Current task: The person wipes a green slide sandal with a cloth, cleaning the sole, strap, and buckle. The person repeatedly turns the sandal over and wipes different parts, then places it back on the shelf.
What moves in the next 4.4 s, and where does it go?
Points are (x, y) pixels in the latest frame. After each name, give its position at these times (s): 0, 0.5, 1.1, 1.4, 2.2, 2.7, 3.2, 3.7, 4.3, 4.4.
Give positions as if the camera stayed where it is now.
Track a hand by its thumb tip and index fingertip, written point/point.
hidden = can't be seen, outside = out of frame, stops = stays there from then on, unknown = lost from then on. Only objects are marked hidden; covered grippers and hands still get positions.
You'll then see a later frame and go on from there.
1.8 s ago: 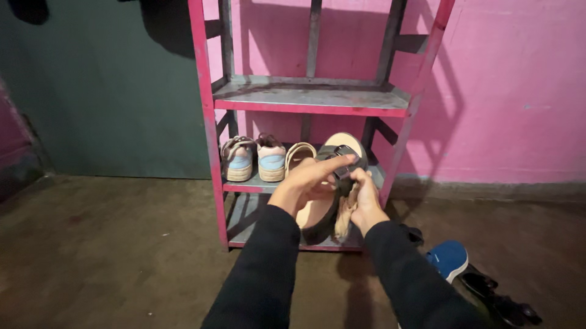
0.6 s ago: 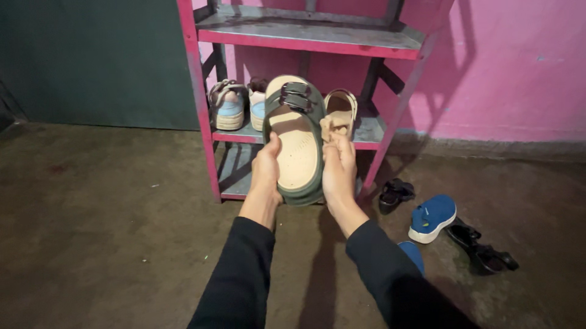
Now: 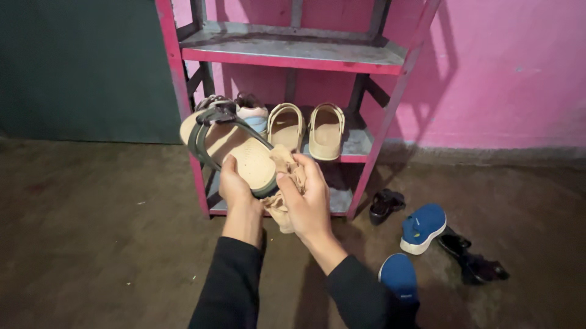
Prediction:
green slide sandal with buckles: (233, 151) (258, 164) (242, 153) (223, 156) (266, 146) (246, 153) (225, 158) (267, 185) (277, 236) (274, 236)
beige cloth: (284, 181) (307, 145) (291, 144) (264, 152) (307, 140) (282, 167) (279, 162) (319, 164) (281, 165) (277, 160)
left hand: (228, 155)/(243, 148) (274, 158)/(283, 160) (243, 157)/(259, 147) (228, 156)/(249, 146) (268, 149)/(282, 149) (238, 148)/(253, 145) (219, 162)/(240, 148) (275, 178)/(261, 192) (286, 208)/(283, 185) (283, 199)/(284, 189)
right hand: (282, 174)/(293, 156) (305, 150)/(311, 148) (290, 155)/(294, 151) (258, 180)/(270, 156) (308, 131)/(302, 130) (283, 159)/(281, 160) (259, 173)/(279, 160) (302, 177)/(320, 158) (285, 189)/(283, 156) (278, 184)/(280, 151)

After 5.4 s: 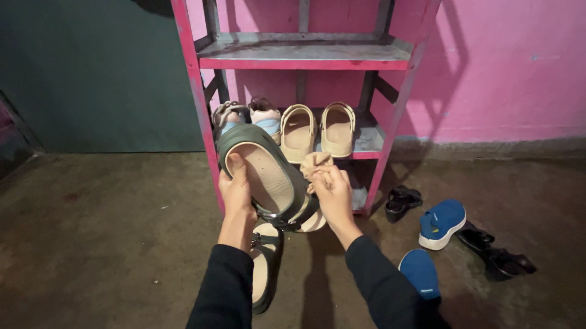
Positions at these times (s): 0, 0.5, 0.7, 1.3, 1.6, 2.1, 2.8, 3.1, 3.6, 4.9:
green slide sandal with buckles: (271, 179) (289, 182) (285, 180) (258, 162) (264, 166) (311, 191) (255, 182) (241, 178) (285, 181) (261, 174)
beige cloth: (315, 167) (305, 127) (303, 135) (329, 200) (320, 199) (374, 159) (309, 141) (270, 170) (317, 191) (283, 187)
left hand: (233, 155)/(242, 153) (278, 160)/(264, 152) (267, 155)/(260, 151) (205, 159)/(217, 151) (201, 167)/(220, 163) (255, 172)/(279, 181) (242, 193)/(258, 192) (234, 187)/(253, 181) (266, 196)/(283, 196) (250, 196)/(267, 183)
right hand: (317, 175)/(318, 170) (308, 134)/(307, 123) (302, 147)/(304, 129) (342, 177)/(333, 173) (326, 179)/(331, 161) (367, 172)/(375, 148) (313, 145)/(326, 119) (271, 180)/(272, 158) (292, 188)/(291, 183) (280, 205)/(280, 206)

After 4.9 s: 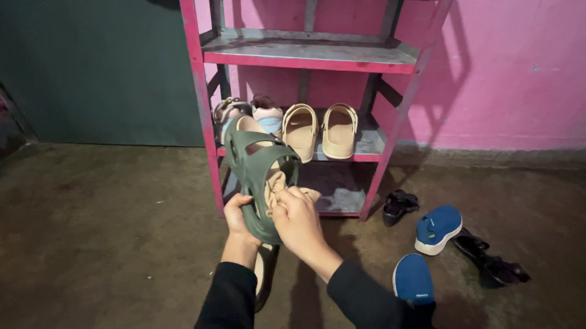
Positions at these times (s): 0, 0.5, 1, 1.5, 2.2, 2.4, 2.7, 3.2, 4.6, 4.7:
green slide sandal with buckles: (260, 174) (262, 180) (305, 187) (288, 184) (286, 174) (288, 175) (289, 180) (296, 195) (264, 202) (259, 209)
beige cloth: (282, 188) (277, 183) (317, 157) (301, 184) (337, 157) (328, 156) (326, 167) (330, 183) (289, 195) (287, 198)
left hand: (247, 196)/(265, 183) (254, 197)/(271, 184) (291, 202)/(308, 192) (275, 197)/(294, 193) (267, 190)/(288, 183) (265, 195)/(291, 185) (265, 189)/(288, 188) (277, 182)/(279, 184) (260, 185)/(271, 185) (259, 190)/(268, 189)
right hand: (278, 206)/(278, 207) (284, 191)/(278, 183) (309, 168)/(311, 161) (299, 184)/(295, 182) (342, 142)/(342, 139) (313, 161)/(318, 145) (312, 171)/(315, 153) (320, 179)/(324, 163) (283, 215)/(289, 191) (284, 219)/(287, 192)

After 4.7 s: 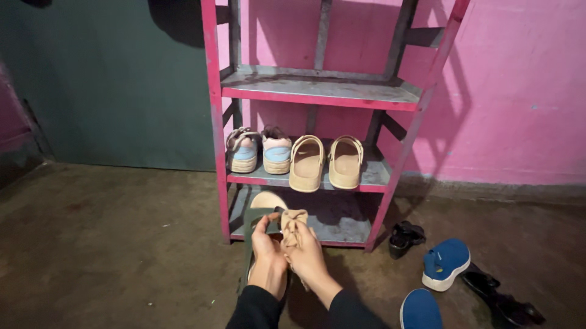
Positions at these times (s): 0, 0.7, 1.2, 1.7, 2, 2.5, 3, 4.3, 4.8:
green slide sandal with buckles: (264, 236) (277, 223) (283, 224) (278, 206) (275, 207) (298, 211) (302, 219) (298, 241) (299, 246)
beige cloth: (292, 226) (279, 201) (271, 202) (286, 216) (311, 221) (311, 188) (341, 203) (293, 200) (305, 187)
left hand: (264, 216)/(274, 216) (263, 206)/(291, 195) (254, 208)/(293, 192) (246, 199)/(284, 180) (237, 194)/(274, 171) (264, 194)/(303, 179) (268, 200)/(305, 186) (295, 214)/(315, 207) (303, 214)/(316, 211)
right hand: (289, 247)/(292, 220) (279, 211)/(281, 190) (273, 209)/(273, 199) (291, 231)/(292, 212) (314, 229)/(313, 217) (321, 185)/(318, 176) (357, 172)/(351, 171) (304, 200)/(302, 183) (316, 190)/(312, 176)

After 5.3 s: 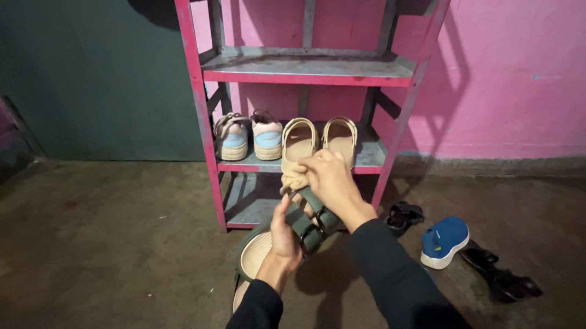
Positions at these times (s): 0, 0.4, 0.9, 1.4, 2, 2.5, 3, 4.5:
green slide sandal with buckles: (295, 225) (291, 218) (290, 214) (272, 219) (270, 212) (266, 218) (258, 212) (270, 197)
beige cloth: (297, 176) (320, 156) (315, 163) (291, 193) (294, 185) (288, 202) (286, 214) (306, 184)
left hand: (284, 197)/(299, 197) (273, 192)/(307, 184) (239, 193)/(290, 180) (215, 205)/(249, 188) (213, 200)/(252, 181) (206, 206)/(249, 179) (203, 208)/(232, 184) (241, 198)/(259, 199)
right hand: (311, 171)/(300, 162) (335, 156)/(331, 142) (325, 163)/(328, 153) (299, 193)/(297, 188) (298, 191)/(305, 181) (294, 214)/(303, 198) (274, 248)/(290, 211) (307, 205)/(299, 206)

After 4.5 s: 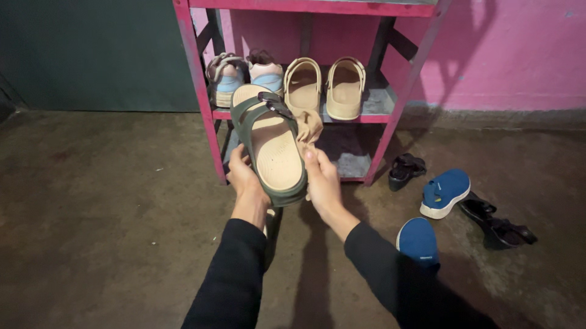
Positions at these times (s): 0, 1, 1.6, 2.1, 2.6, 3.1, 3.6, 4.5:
green slide sandal with buckles: (269, 144) (262, 126) (286, 132) (271, 122) (307, 140) (314, 142) (293, 138) (243, 139)
beige cloth: (308, 130) (265, 159) (301, 128) (291, 139) (301, 115) (308, 115) (285, 120) (263, 156)
left hand: (238, 145)/(257, 147) (244, 128)/(263, 140) (286, 138)/(290, 144) (268, 129)/(273, 137) (305, 147)/(295, 152) (311, 149)/(304, 151) (295, 150)/(289, 151) (242, 143)/(248, 146)
right hand: (308, 152)/(299, 154) (273, 173)/(271, 156) (294, 138)/(292, 131) (275, 162)/(275, 145) (298, 138)/(298, 124) (299, 121)/(301, 111) (298, 153)/(299, 144) (269, 180)/(265, 154)

